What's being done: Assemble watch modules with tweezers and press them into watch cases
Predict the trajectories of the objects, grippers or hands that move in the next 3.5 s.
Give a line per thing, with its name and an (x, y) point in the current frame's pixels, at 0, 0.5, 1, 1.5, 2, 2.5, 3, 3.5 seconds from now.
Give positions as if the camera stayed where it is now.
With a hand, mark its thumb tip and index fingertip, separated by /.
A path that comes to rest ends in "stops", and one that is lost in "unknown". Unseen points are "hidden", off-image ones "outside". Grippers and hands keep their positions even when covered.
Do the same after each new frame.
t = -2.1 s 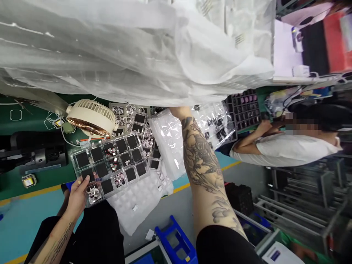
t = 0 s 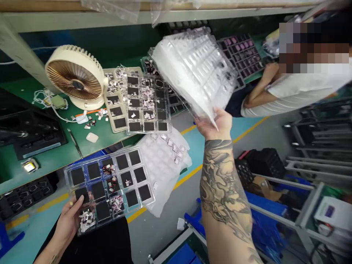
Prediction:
clear compartment tray with black squares and scraps: (109, 188) (104, 187) (84, 203) (77, 204) (74, 209) (72, 206) (58, 221) outside
stack of clear trays with white foam sheets: (194, 73) (184, 81) stops
clear tray of black squares covered in peeled tabs: (147, 104) (147, 104) (147, 104) (139, 99) (141, 104) stops
beige compartment tray: (116, 101) (116, 101) (118, 107) (114, 111) (112, 108) (114, 109) (119, 105) (119, 105)
left hand: (86, 197)/(82, 195) (76, 198)/(80, 198) (54, 222)/(57, 221) (46, 223)/(52, 222) (43, 231)/(48, 231) (41, 228)/(45, 232) (17, 253)/(15, 239) outside
right hand: (208, 109)/(205, 102) (157, 121)/(158, 119) (110, 124)/(110, 118) (130, 120)/(131, 111) (117, 125)/(121, 130) (119, 125)/(124, 129) (136, 211)/(140, 216) outside

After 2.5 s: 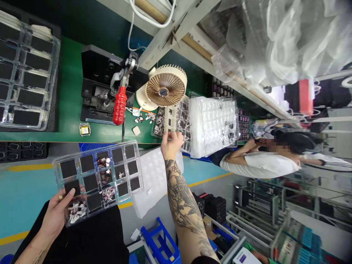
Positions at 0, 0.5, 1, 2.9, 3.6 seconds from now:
clear compartment tray with black squares and scraps: (101, 180) (106, 190) (197, 262) (313, 236) (324, 193)
beige compartment tray: (171, 119) (181, 120) (181, 120) hidden hidden
left hand: (76, 189)/(70, 193) (80, 203)/(70, 191) outside/(178, 259) (313, 230)/(308, 229) (341, 195)/(335, 189)
right hand: (165, 132)/(165, 137) (161, 206)/(160, 211) outside (310, 252)/(302, 248) (329, 203)/(321, 201)

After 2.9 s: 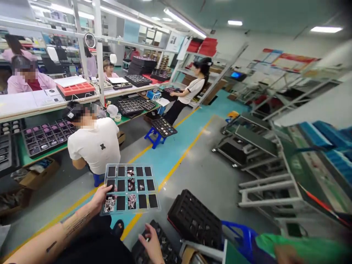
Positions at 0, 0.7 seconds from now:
clear compartment tray with black squares and scraps: (131, 188) (154, 125)
left hand: (114, 184)/(115, 187) (133, 124)/(130, 123)
right hand: (145, 216)/(149, 217) (160, 130)/(159, 133)

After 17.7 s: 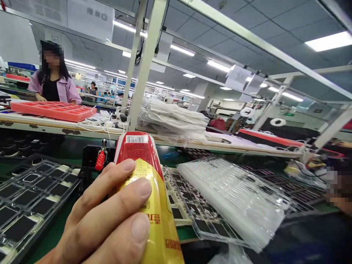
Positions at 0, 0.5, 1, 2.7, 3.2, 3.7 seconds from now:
drink bottle with red and yellow label: (144, 194) (96, 263) outside outside outside outside

